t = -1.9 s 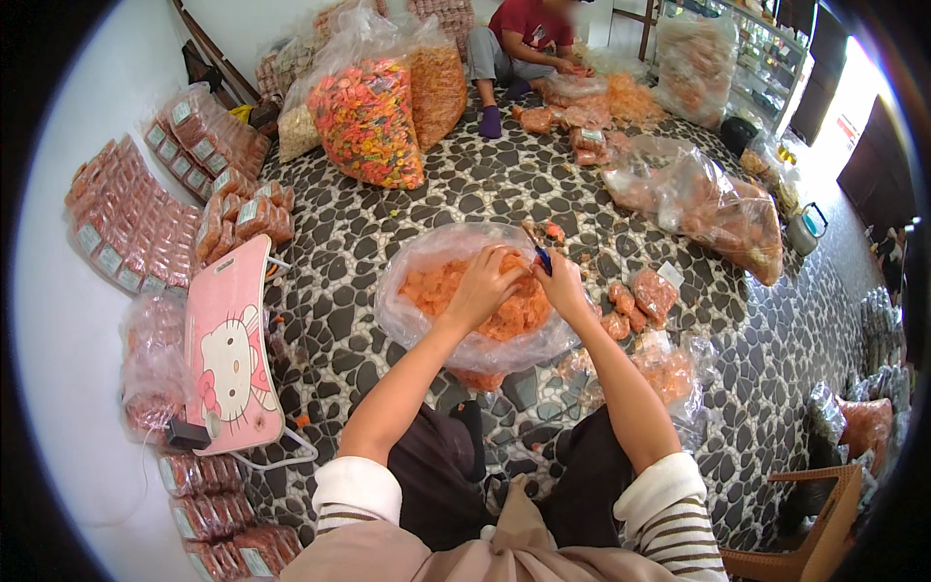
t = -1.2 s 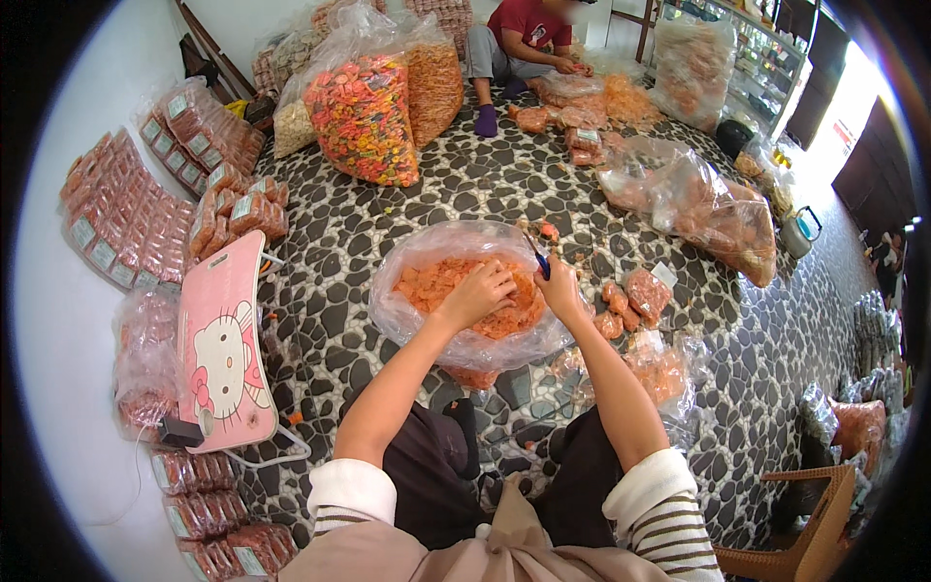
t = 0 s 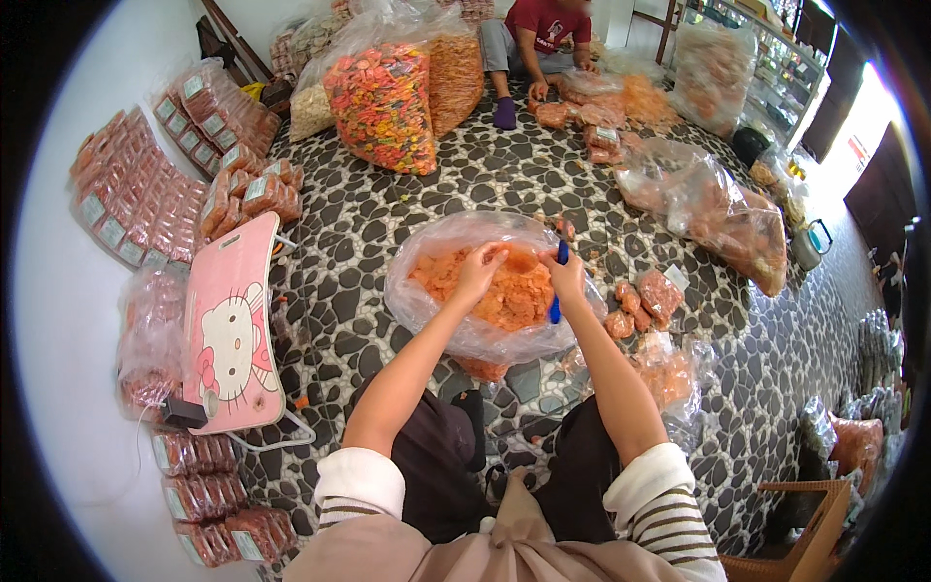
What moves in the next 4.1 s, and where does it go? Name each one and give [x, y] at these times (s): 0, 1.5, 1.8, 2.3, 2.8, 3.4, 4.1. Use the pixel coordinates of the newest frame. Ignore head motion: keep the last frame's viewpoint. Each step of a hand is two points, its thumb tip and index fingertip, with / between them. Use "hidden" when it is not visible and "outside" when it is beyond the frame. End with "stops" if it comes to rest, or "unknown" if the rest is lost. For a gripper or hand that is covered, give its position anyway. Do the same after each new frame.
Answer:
blue utility knife: [560, 276] [653, 296] [722, 348] [643, 369] [663, 318] [540, 263] [565, 278]
small plastic packet of orange crackers: [522, 263] [618, 273] [695, 359] hidden hidden hidden hidden
small plastic packet of orange crackers: hidden hidden hidden [605, 326] [637, 293] [509, 251] [505, 247]
left hand: [508, 252]/[503, 242] [554, 279]/[552, 273] [640, 318]/[637, 315] [601, 338]/[614, 320] [643, 289]/[638, 281] [504, 235]/[502, 231] [502, 231]/[498, 233]
right hand: [541, 252]/[545, 257] [638, 282]/[642, 280] [715, 351]/[724, 343] [640, 352]/[638, 348] [648, 302]/[655, 301] [541, 270]/[552, 269] [566, 283]/[572, 281]

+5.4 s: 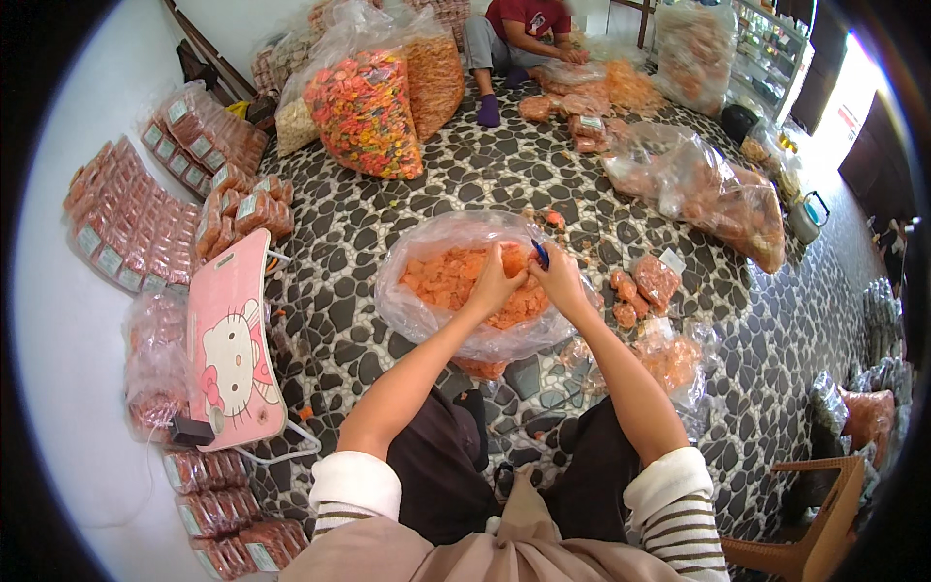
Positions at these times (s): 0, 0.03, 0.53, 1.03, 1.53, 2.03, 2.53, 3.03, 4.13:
blue utility knife: [543, 256] [543, 256] [529, 250] [543, 263] [534, 272] [539, 275] [531, 280] [523, 271] [538, 273]
small plastic packet of orange crackers: [514, 259] [514, 259] [508, 258] [515, 261] [502, 256] [509, 260] [498, 260] [484, 254] [502, 260]
left hand: [527, 268]/[513, 245] [527, 268]/[514, 245] [511, 255]/[503, 253] [507, 258]/[505, 257] [486, 237]/[484, 243] [486, 242]/[492, 242] [479, 244]/[494, 246] [468, 246]/[471, 241] [484, 247]/[484, 258]
right hand: [534, 261]/[541, 257] [533, 261]/[541, 256] [521, 256]/[526, 248] [523, 252]/[530, 251] [507, 262]/[517, 264] [523, 252]/[520, 256] [519, 252]/[515, 250] [493, 268]/[501, 242] [518, 250]/[522, 259]

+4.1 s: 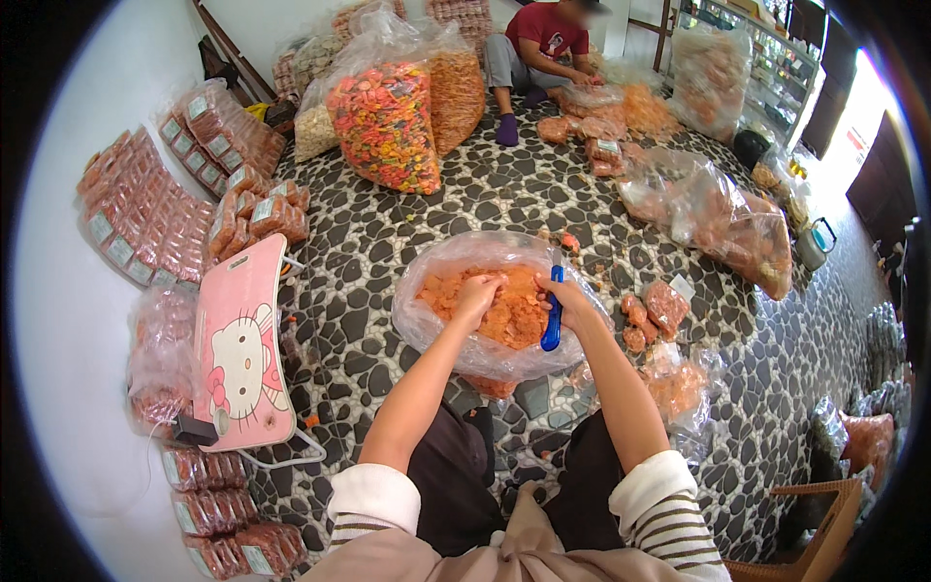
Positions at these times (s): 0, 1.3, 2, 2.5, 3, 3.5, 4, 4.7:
blue utility knife: [554, 301] [560, 290] [550, 296] [684, 334] [694, 392] [665, 371] [640, 292] [541, 275]
small plastic packet of orange crackers: [519, 287] [523, 283] [518, 287] [653, 317] [673, 382] hidden hidden hidden
small plastic packet of orange crackers: [634, 339] [634, 339] [634, 339] [634, 339] [634, 339] [631, 346] [606, 274] [523, 257]
left hand: [502, 274]/[502, 284] [515, 277]/[509, 274] [510, 278]/[501, 270] [568, 323]/[567, 314] [638, 360]/[637, 354] [634, 353]/[628, 336] [601, 267]/[602, 265] [511, 247]/[512, 245]
right hand: [535, 278]/[539, 286] [534, 279]/[543, 281] [526, 282]/[532, 284] [663, 322]/[669, 315] [694, 367]/[693, 369] [659, 366]/[662, 367] [620, 280]/[624, 279] [548, 285]/[553, 281]

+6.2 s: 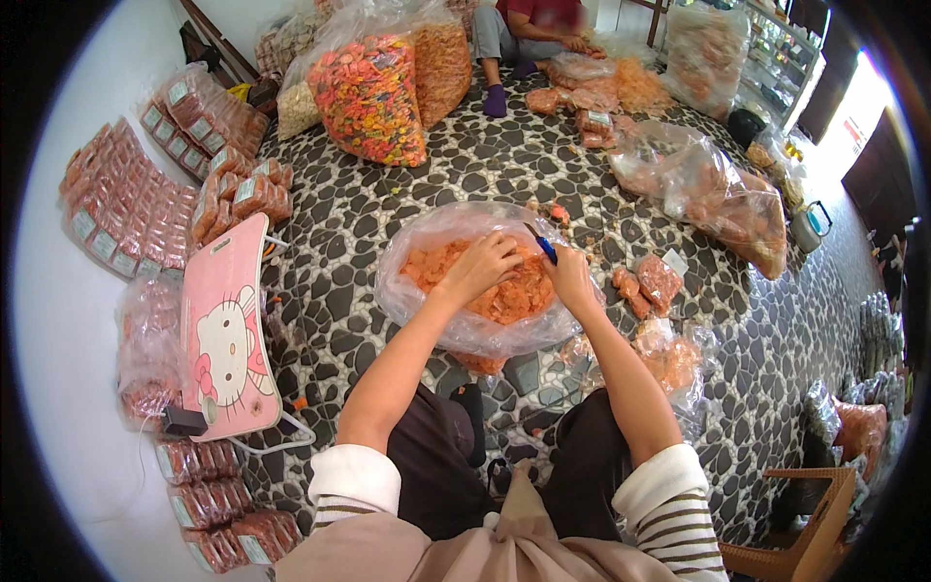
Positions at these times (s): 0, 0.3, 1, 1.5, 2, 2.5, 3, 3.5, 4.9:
blue utility knife: [548, 252] [558, 268] [551, 276] [550, 280] [713, 347] [642, 342] [657, 290] [529, 242] [549, 257]
small plastic packet of orange crackers: [524, 258] [521, 262] [515, 265] [514, 263] [685, 336] [668, 313] hidden hidden hidden
small plastic packet of orange crackers: [595, 297] [595, 297] [595, 297] [595, 297] [595, 297] [582, 298] [632, 280] [508, 233] [519, 267]
left hand: [515, 275]/[518, 262] [506, 282]/[502, 270] [492, 257]/[495, 257] [499, 263]/[491, 263] [622, 328]/[619, 326] [586, 311]/[593, 295] [630, 273]/[631, 273] [505, 223]/[506, 220] [502, 249]/[512, 254]
right hand: [545, 260]/[551, 256] [540, 264]/[551, 270] [529, 259]/[534, 265] [528, 257]/[531, 261] [703, 320]/[714, 323] [639, 335]/[640, 337] [654, 293]/[661, 297] [538, 252]/[545, 254] [533, 257]/[539, 257]

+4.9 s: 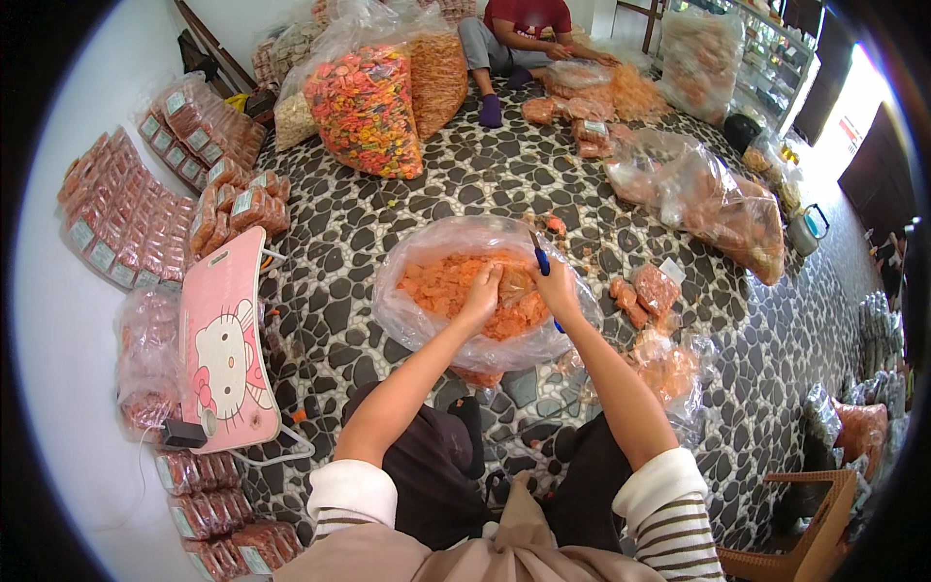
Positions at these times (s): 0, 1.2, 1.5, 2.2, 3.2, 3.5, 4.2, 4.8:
blue utility knife: [545, 271] [535, 279] [542, 281] [557, 297] [661, 353] [645, 361] [623, 273] [522, 285]
small plastic packet of orange crackers: [515, 281] [501, 267] [506, 269] [522, 276] hidden hidden hidden hidden
small plastic packet of orange crackers: [626, 297] [626, 297] [626, 297] [626, 297] [616, 305] [604, 330] [583, 282] [500, 267]
small plastic packet of orange crackers: [637, 314] [637, 314] [637, 314] [637, 314] [628, 325] [613, 345] [611, 325] [611, 325]
left hand: [499, 263]/[508, 268] [485, 260]/[483, 259] [491, 259]/[486, 257] [514, 280]/[510, 262] [629, 336]/[631, 314] [615, 353]/[618, 332] [587, 271]/[588, 268] [487, 253]/[487, 252]
right hand: [530, 270]/[535, 271] [511, 263]/[520, 256] [518, 260]/[523, 260] [535, 289]/[540, 280] [657, 338]/[656, 336] [640, 348]/[639, 347] [612, 273]/[620, 269] [528, 293]/[534, 291]

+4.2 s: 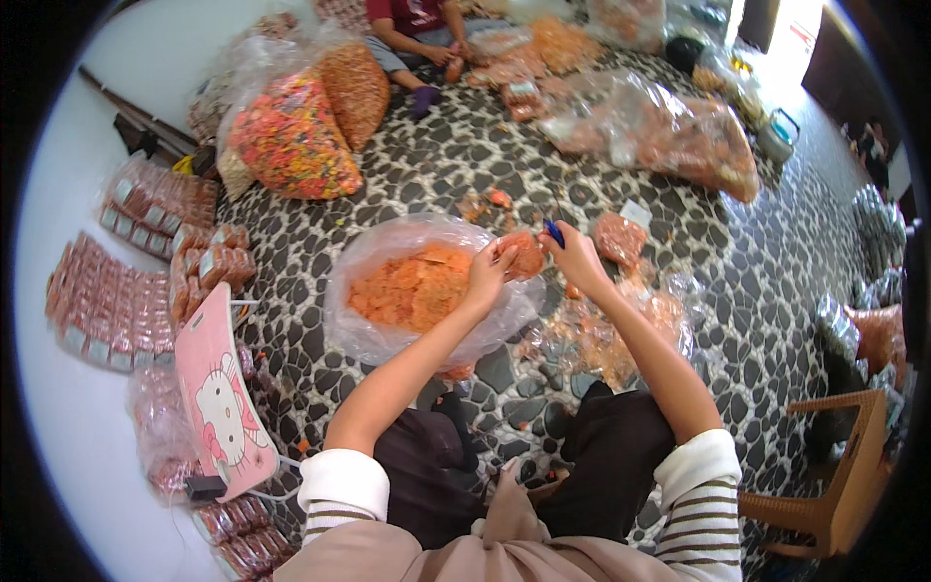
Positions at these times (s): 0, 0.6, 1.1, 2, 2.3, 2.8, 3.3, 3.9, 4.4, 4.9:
blue utility knife: [556, 236] [448, 277] [478, 264] [479, 249] [474, 248] [488, 245] [479, 262] [478, 273] [481, 272] [529, 256]
small plastic packet of orange crackers: [519, 255] [428, 265] [418, 261] [446, 265] [450, 262] [458, 274] [434, 270] [428, 263] [427, 268] [493, 249]
left hand: [515, 245]/[519, 240] [409, 254]/[413, 252] [400, 249]/[408, 248] [443, 286]/[451, 263] [446, 286]/[455, 262] [445, 295]/[439, 283] [419, 262]/[419, 264] [410, 265]/[404, 266] [412, 259]/[398, 263] [434, 255]/[423, 259]
right hand: [542, 239]/[552, 232] [455, 283]/[462, 280] [465, 272]/[474, 265] [466, 261]/[470, 253] [465, 261]/[471, 254] [482, 259]/[492, 258] [449, 262]/[454, 259] [447, 259]/[453, 266] [449, 267]/[453, 266] [502, 246]/[511, 251]

